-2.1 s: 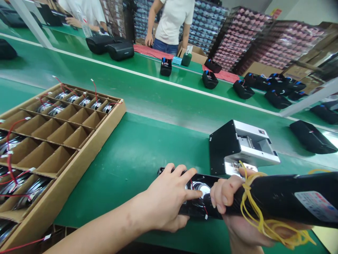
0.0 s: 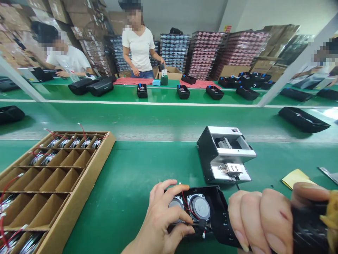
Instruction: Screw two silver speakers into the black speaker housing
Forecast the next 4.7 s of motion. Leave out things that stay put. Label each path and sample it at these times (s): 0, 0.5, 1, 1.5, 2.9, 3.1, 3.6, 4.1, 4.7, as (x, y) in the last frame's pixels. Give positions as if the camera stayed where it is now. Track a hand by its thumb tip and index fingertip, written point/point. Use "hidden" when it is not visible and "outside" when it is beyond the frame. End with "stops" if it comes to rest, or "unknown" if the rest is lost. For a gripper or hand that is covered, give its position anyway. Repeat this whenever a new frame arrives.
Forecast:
black electric screwdriver with yellow rubber bands: (296, 227) (289, 222) (280, 223) hidden hidden (235, 224) (324, 179) (322, 150) outside
black speaker housing with two silver speakers: (190, 210) (190, 210) (189, 211) (188, 210) (187, 212) (186, 212) (190, 212) (189, 211) (202, 219)
left hand: (189, 223)/(190, 222) (189, 221)/(192, 222) (193, 222)/(192, 223) outside/(198, 210) (189, 239)/(192, 212) (188, 239)/(194, 211) (172, 240)/(179, 212) (164, 225)/(178, 210) (170, 212)/(189, 216)
right hand: (336, 202)/(299, 202) (331, 216)/(296, 200) (306, 199)/(278, 212) unknown

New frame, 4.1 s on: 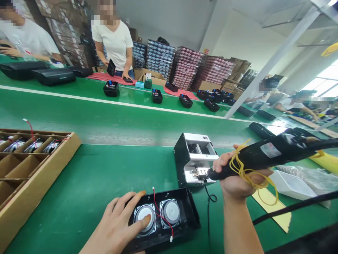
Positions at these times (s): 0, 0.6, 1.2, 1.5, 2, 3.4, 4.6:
black electric screwdriver with yellow rubber bands: (256, 156) (272, 170) (243, 214) (229, 213) (219, 211) outside (242, 233)
black speaker housing with two silver speakers: (160, 219) (172, 225) (172, 226) (169, 227) (167, 228) (168, 230) (168, 231)
left hand: (131, 239)/(148, 219) (140, 223)/(159, 224) (150, 253)/(163, 228) outside/(163, 227) outside/(162, 228) outside/(162, 231) outside/(164, 229)
right hand: (270, 173)/(234, 149) (292, 190)/(245, 152) (267, 229)/(232, 181) (245, 233)/(210, 188) (233, 228)/(202, 189) outside/(187, 234) (262, 235)/(239, 195)

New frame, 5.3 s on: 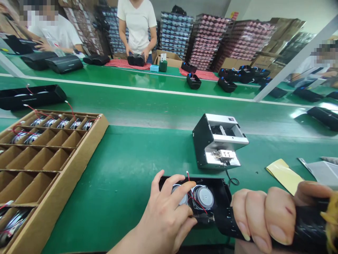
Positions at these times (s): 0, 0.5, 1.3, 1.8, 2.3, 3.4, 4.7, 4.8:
black electric screwdriver with yellow rubber bands: (296, 227) (285, 213) (272, 194) (258, 192) (253, 196) (287, 222) outside outside
left hand: (197, 216)/(189, 216) (198, 217)/(188, 215) (174, 206)/(181, 186) (175, 205)/(182, 188) (176, 206)/(181, 188) (176, 209)/(182, 189) (163, 207)/(175, 193) (162, 216)/(176, 195)

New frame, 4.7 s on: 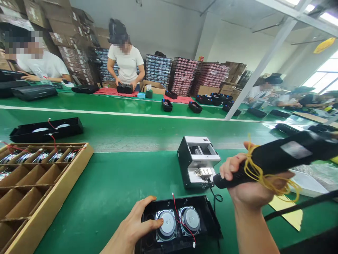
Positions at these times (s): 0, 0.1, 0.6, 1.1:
black electric screwdriver with yellow rubber bands: (272, 158) (269, 169) (197, 207) (182, 208)
black speaker housing with two silver speakers: (178, 224) (179, 226) (173, 224) (170, 226)
left hand: (151, 241)/(163, 222) outside/(163, 223) outside/(162, 225) outside/(162, 225)
right hand: (297, 174)/(242, 146) (317, 182)/(247, 147) (206, 220)/(180, 186) (184, 215)/(166, 191)

